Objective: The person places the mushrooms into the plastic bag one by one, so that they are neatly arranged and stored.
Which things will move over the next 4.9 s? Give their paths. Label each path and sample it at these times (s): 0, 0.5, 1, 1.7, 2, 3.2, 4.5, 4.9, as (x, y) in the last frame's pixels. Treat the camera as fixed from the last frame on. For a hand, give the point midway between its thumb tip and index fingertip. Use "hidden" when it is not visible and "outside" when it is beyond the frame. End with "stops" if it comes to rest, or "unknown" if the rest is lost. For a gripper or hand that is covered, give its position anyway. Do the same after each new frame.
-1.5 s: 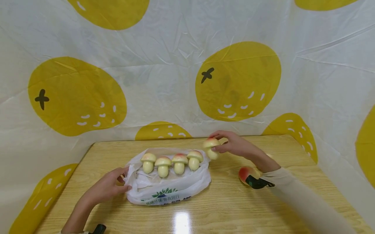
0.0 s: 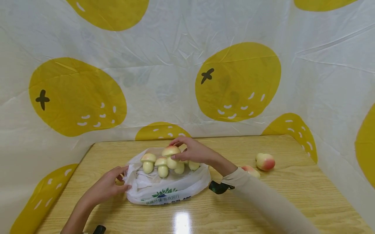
cream toy mushroom with red-tipped cap: (171, 155) (161, 162) (152, 170) (145, 177) (144, 180) stops
right hand: (173, 153) (162, 159) (151, 168) (146, 174) (146, 177) (156, 174) (177, 169) (197, 165)

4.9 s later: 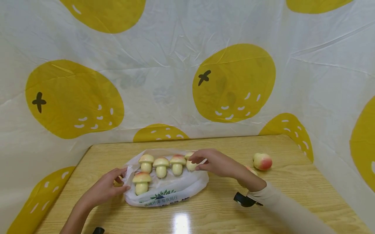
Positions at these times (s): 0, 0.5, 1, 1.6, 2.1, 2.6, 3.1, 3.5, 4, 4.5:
right hand: (195, 166) (211, 165) (226, 164) (239, 167) (248, 170) (251, 171) (252, 172) (253, 173) (250, 176) (247, 174)

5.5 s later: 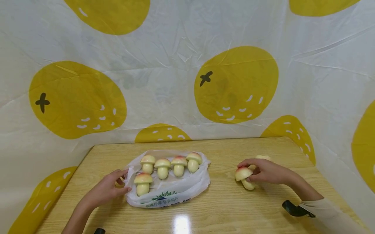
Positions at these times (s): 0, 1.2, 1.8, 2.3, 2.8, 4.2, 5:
cream toy mushroom with red-tipped cap: (245, 177) (225, 160) (207, 157) (195, 158) (183, 159) (164, 176) (160, 185)
right hand: (246, 173) (228, 157) (211, 154) (198, 155) (185, 156) (165, 175) (162, 183)

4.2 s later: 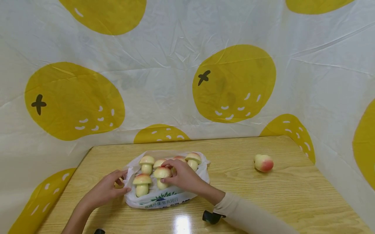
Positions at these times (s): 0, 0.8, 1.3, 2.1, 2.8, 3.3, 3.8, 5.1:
cream toy mushroom with red-tipped cap: (162, 177) (159, 186) stops
right hand: (164, 175) (161, 183) (161, 181) (179, 166) (199, 167) (216, 163) (227, 159) (256, 156)

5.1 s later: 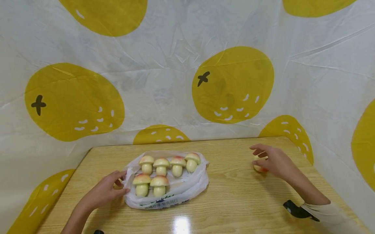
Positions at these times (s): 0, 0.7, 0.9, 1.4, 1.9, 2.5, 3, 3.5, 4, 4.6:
cream toy mushroom with red-tipped cap: (262, 165) (262, 165) (261, 163) (260, 163) (258, 162) (255, 159) (255, 161) (254, 161) stops
right hand: (255, 156) (261, 159) (261, 159) (261, 157) (261, 157) (263, 159) (259, 156) (258, 156) (256, 157) (253, 158)

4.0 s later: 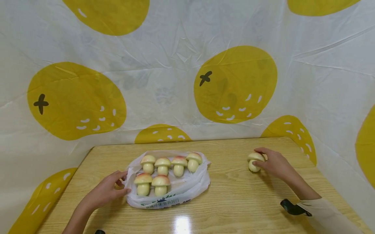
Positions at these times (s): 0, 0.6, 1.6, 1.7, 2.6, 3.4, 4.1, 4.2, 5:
cream toy mushroom with red-tipped cap: (255, 162) (254, 161) (244, 158) (242, 158) (221, 157) (200, 159) (186, 167) (184, 168) (181, 177)
right hand: (258, 158) (255, 158) (246, 155) (244, 154) (223, 154) (202, 158) (186, 167) (184, 168) (183, 175)

